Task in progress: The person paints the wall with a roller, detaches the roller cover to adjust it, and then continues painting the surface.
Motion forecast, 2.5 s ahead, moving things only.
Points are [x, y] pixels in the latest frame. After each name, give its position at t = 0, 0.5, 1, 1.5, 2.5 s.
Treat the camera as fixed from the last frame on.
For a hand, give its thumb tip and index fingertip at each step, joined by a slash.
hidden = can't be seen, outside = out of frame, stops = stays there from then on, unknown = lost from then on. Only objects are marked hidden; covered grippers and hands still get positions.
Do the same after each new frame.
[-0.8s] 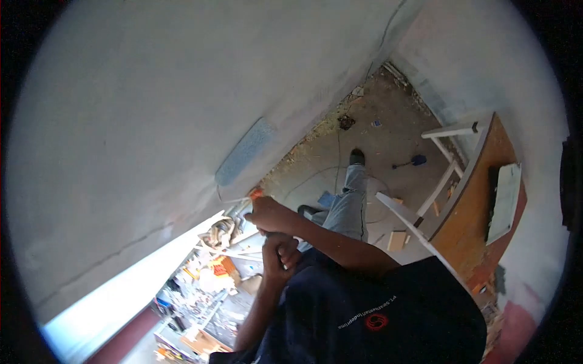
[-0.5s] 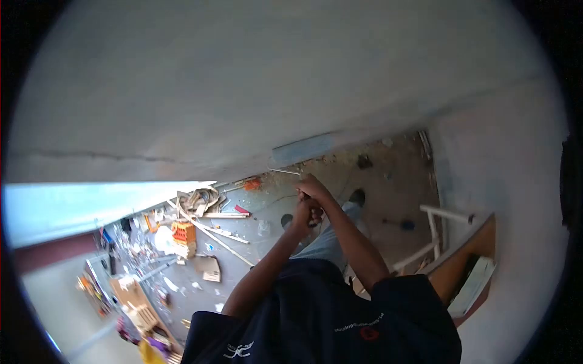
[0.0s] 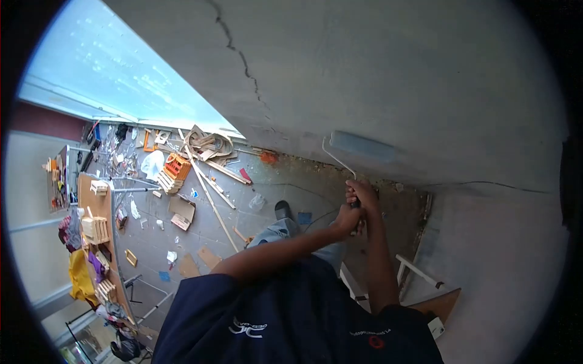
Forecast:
blue paint roller: [359, 149] [368, 143] [371, 140] [390, 136] [370, 153]
left hand: [366, 212]/[363, 215] [388, 221]/[388, 230] [382, 227]/[380, 231] [352, 207]/[347, 205] [366, 219]/[365, 221]
right hand: [348, 180]/[353, 187] [370, 184]/[378, 192] [367, 188]/[375, 197] [363, 173]/[358, 186] [365, 181]/[364, 197]

